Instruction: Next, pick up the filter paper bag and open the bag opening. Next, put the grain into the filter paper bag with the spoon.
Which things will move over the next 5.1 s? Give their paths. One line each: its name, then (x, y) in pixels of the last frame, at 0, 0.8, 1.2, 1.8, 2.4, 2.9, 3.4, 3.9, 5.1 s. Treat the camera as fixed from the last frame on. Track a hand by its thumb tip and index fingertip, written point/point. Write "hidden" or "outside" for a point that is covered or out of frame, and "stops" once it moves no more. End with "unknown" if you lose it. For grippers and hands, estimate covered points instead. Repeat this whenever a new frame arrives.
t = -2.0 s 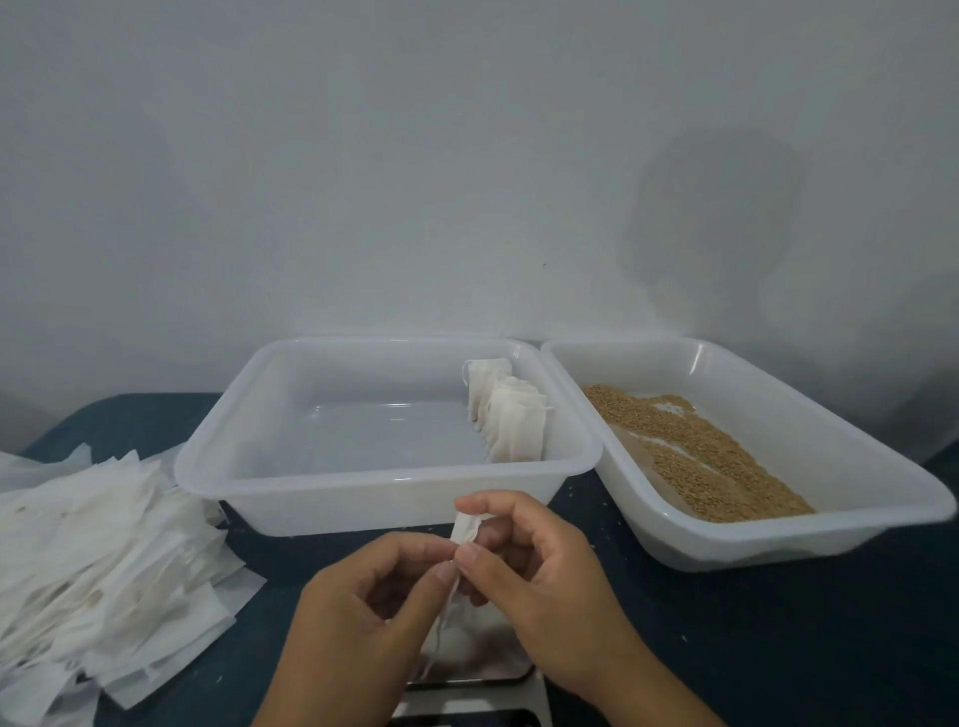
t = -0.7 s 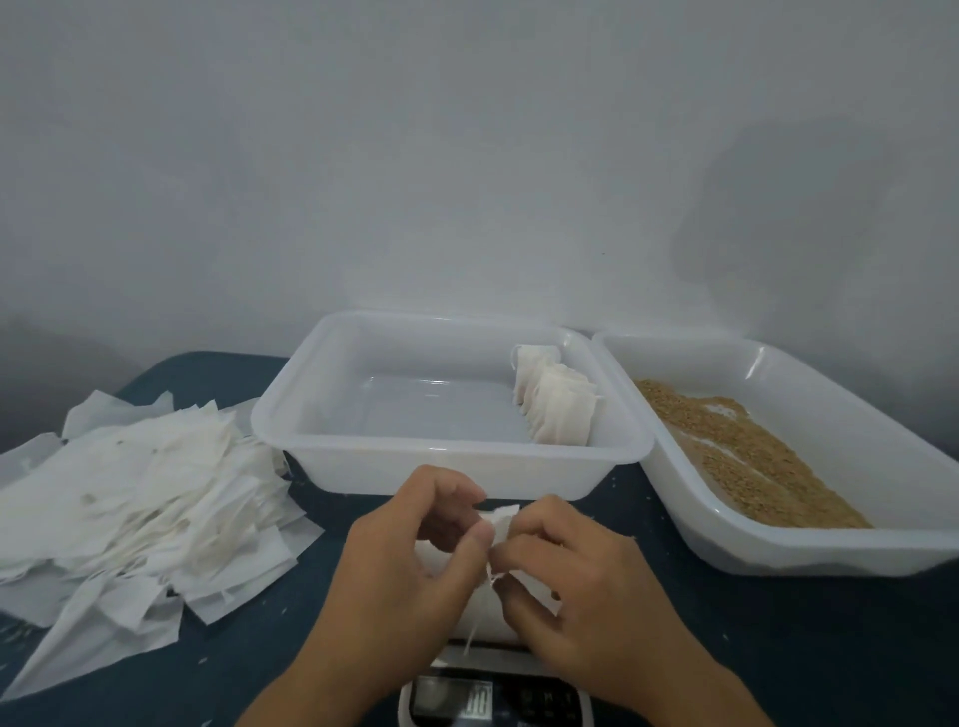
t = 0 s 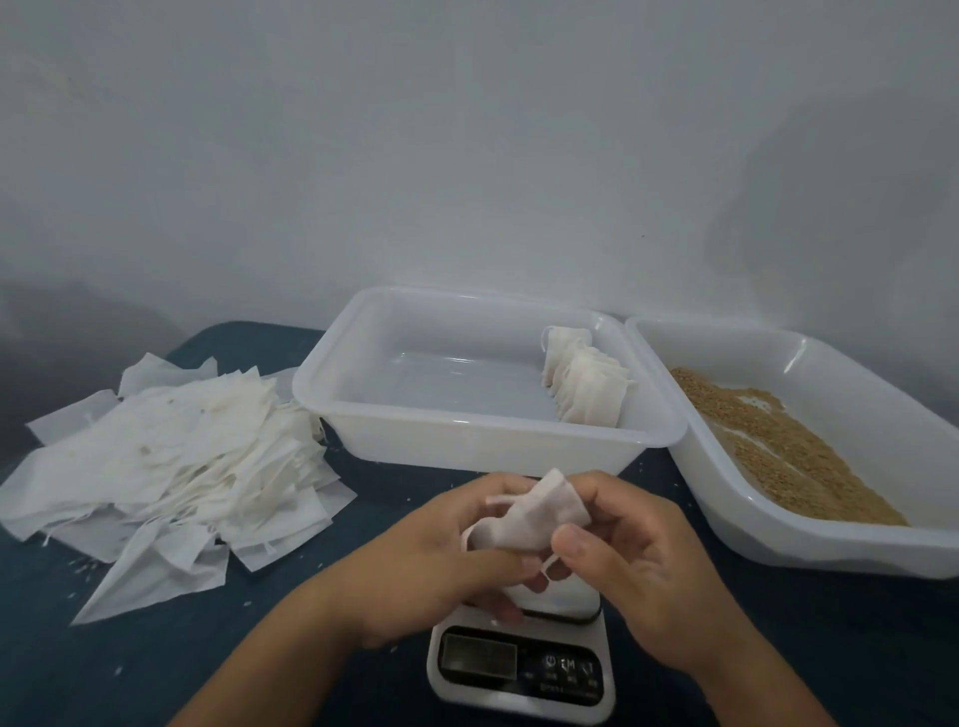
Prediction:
white filter paper bag: (527, 525) (517, 517) (522, 536) (503, 576) (545, 522) (568, 511) (567, 495) (559, 487) hidden
clear plastic scoop: (752, 468) (752, 468) (752, 468) (752, 468) (752, 468) (752, 468) (752, 468) (740, 440) hidden
left hand: (540, 562)/(558, 507) (532, 522)/(551, 500) (520, 518)/(555, 488) (528, 605)/(566, 538) (586, 561)/(591, 533) (614, 537)/(600, 509) (594, 514)/(578, 477) (590, 506)/(582, 494) unknown
right hand: (554, 517)/(531, 505) (540, 511)/(503, 489) (541, 520)/(502, 523) (530, 561)/(491, 601) (586, 495)/(550, 531) (606, 496)/(571, 510) (789, 397)/(801, 380) (739, 464)/(730, 461) unknown

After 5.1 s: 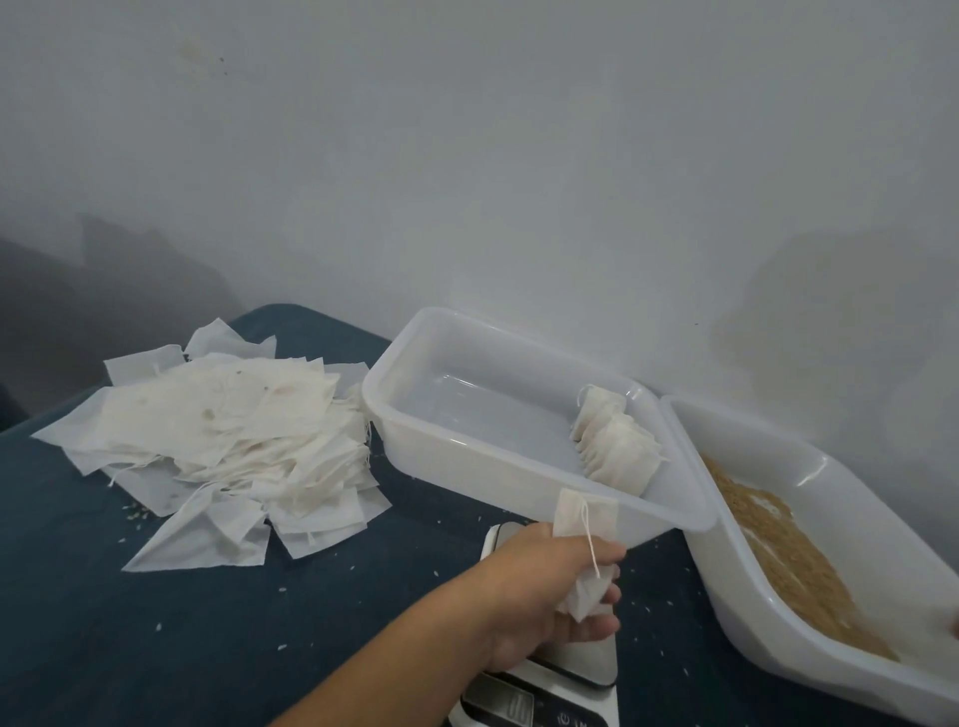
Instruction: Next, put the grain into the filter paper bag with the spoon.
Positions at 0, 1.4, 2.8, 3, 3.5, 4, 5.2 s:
clear plastic scoop: hidden hidden (772, 579) (758, 572) (759, 548) (764, 515) (820, 587)

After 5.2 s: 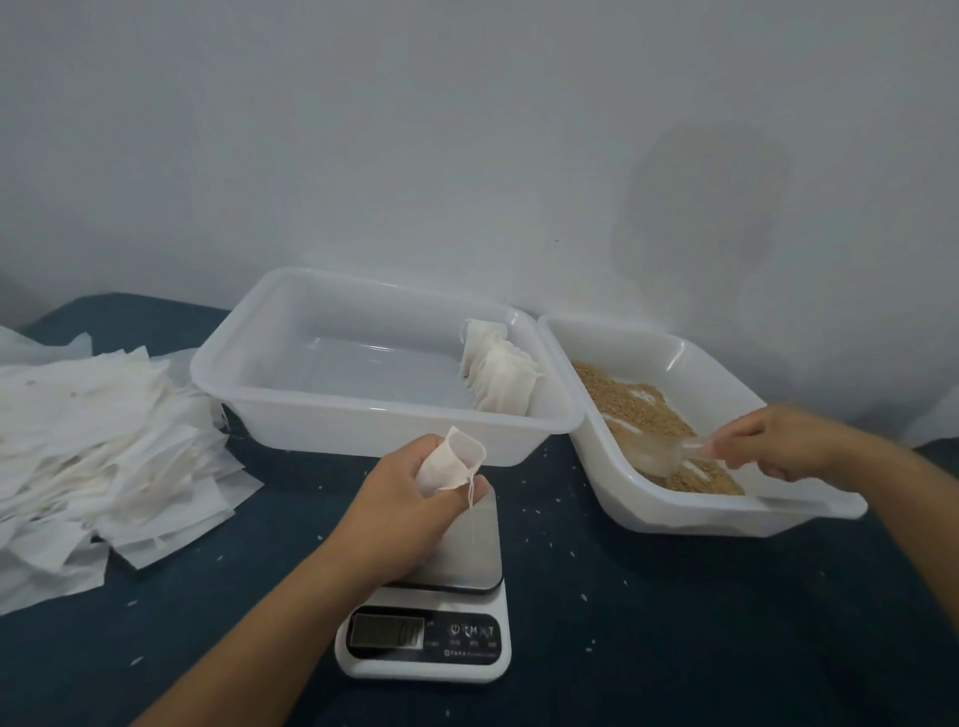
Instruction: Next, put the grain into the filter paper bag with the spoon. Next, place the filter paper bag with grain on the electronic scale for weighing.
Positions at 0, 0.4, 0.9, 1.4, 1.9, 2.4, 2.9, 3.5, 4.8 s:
white filter paper bag: (447, 468) (452, 466) (446, 462) (461, 477) (463, 479) (445, 454) (431, 492) (477, 479) (441, 506)
clear plastic scoop: (667, 453) (687, 425) (623, 429) (578, 453) (569, 448) (581, 425) (448, 353) (508, 334) (498, 359)
left hand: (479, 474)/(465, 476) (482, 476)/(468, 478) (478, 468)/(461, 466) (484, 492)/(470, 473) (478, 495)/(468, 481) (477, 460)/(467, 452) (471, 458)/(494, 456) (468, 454)/(483, 448) (366, 421)/(362, 446)
right hand: (702, 452)/(706, 459) (740, 438)/(740, 444) (702, 450)/(668, 433) (661, 447)/(630, 421) (640, 445)/(610, 407) (664, 460)/(634, 440) (466, 456)/(464, 430) (492, 440)/(524, 452) (502, 434)/(522, 441)

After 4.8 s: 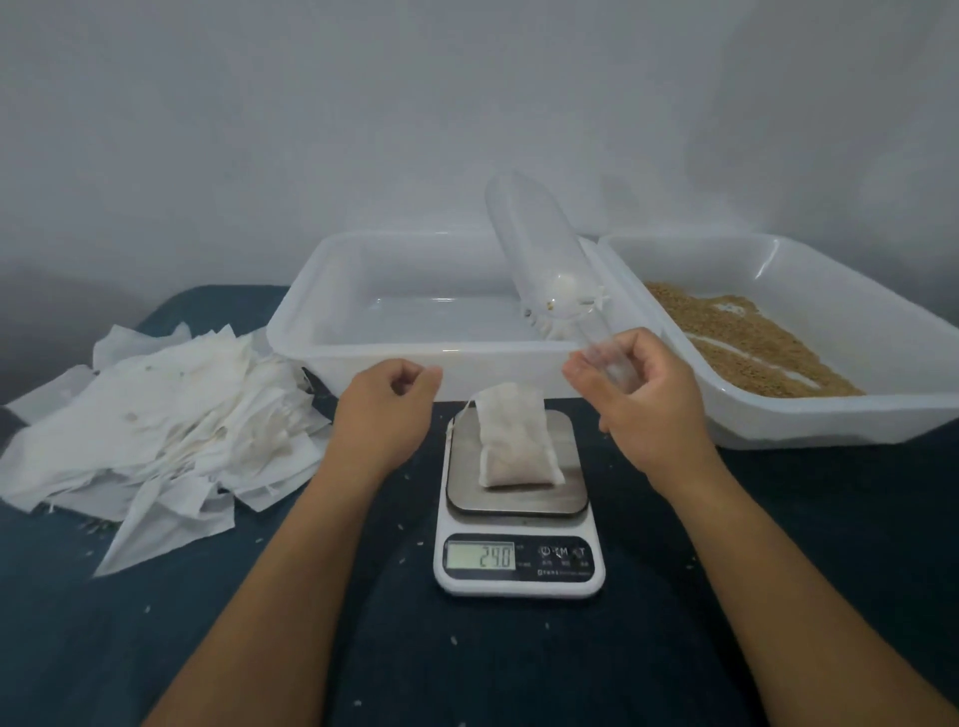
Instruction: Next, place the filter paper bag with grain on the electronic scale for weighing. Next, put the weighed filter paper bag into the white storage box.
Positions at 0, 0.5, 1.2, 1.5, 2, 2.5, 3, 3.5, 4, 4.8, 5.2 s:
white filter paper bag: (515, 438) (515, 438) (524, 432) (543, 392) (592, 303) (577, 324) (595, 333) (578, 330) (579, 321) stops
clear plastic scoop: (554, 279) (565, 280) (606, 250) (650, 231) (701, 209) (715, 204) (711, 207) (719, 204) (670, 244) hidden hidden
left hand: (431, 365)/(431, 390) (438, 369)/(439, 389) (498, 385)/(497, 396) (531, 329)/(534, 339) (576, 259)/(569, 244) (568, 304)/(566, 301) (599, 317)/(594, 304) (583, 313)/(576, 314) (544, 221)/(535, 204) unknown
right hand: (568, 357)/(592, 363) (579, 355)/(597, 354) (611, 333)/(630, 338) (642, 317)/(661, 324) (679, 305)/(697, 311) (693, 300)/(710, 309) (687, 301)/(703, 310) (701, 297)/(711, 305) (680, 309)/(701, 296) unknown

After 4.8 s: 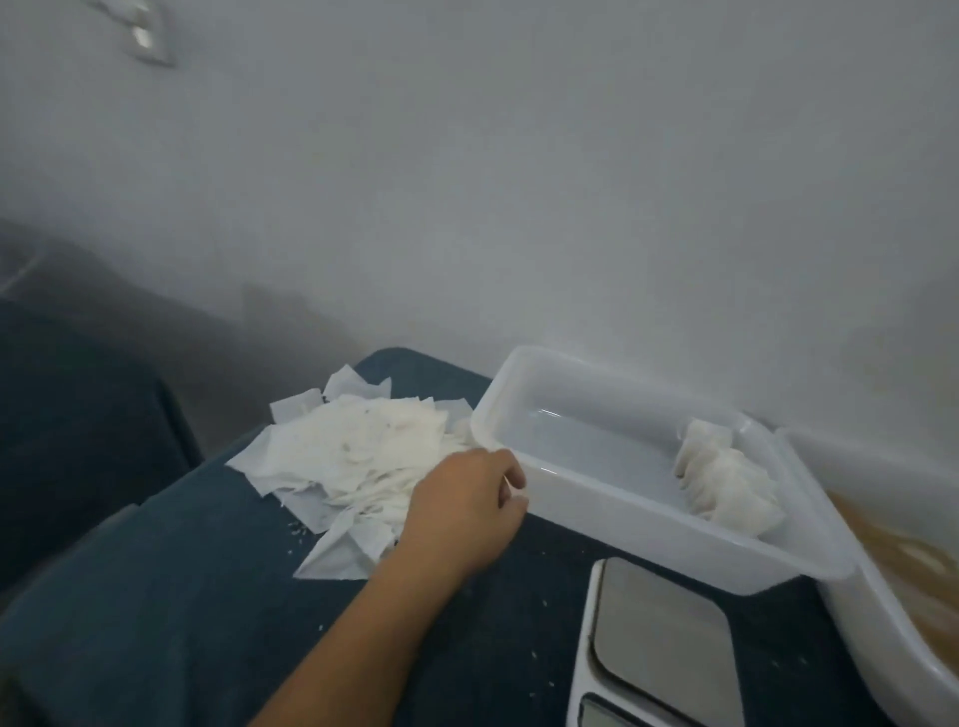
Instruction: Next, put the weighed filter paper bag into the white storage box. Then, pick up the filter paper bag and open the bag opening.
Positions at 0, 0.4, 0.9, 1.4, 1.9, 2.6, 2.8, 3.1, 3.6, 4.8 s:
white filter paper bag: hidden hidden hidden (593, 534) (618, 578) (609, 597) (633, 594) (638, 611) (631, 579) (652, 619)

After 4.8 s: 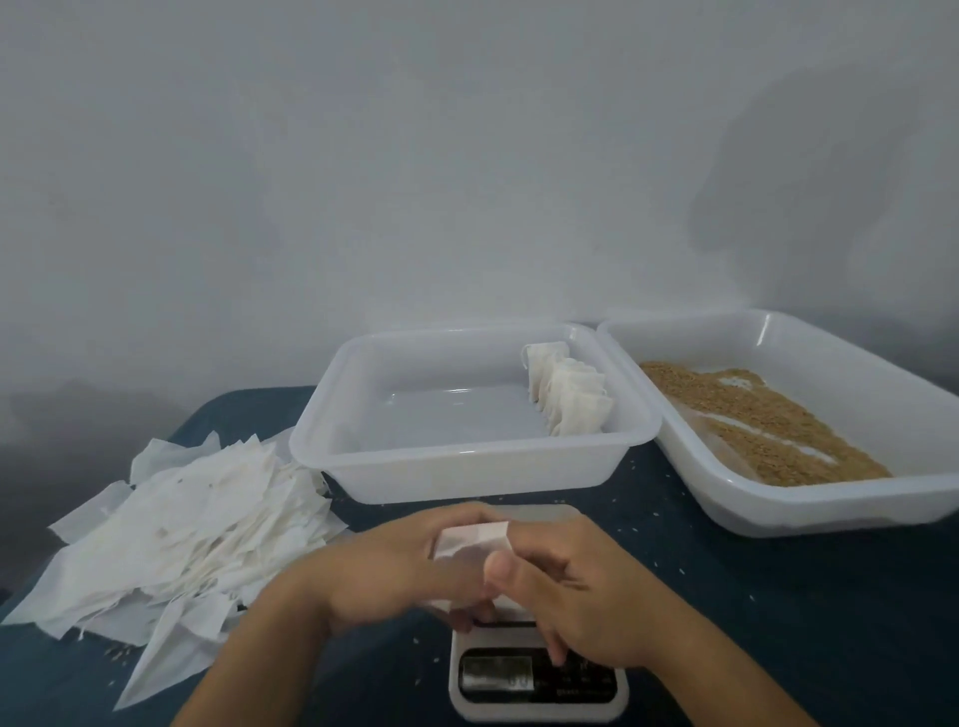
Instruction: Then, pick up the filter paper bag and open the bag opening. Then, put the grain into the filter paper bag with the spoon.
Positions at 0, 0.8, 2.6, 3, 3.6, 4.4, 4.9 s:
clear plastic scoop: (716, 442) (716, 442) hidden hidden (687, 394) (695, 382) (709, 373)
white filter paper bag: (472, 562) (551, 517) hidden hidden (574, 498) (559, 489) (548, 481)
left hand: (509, 571)/(526, 540) (605, 544)/(590, 523) unknown
right hand: (485, 544)/(482, 589) (565, 492)/(540, 525) unknown

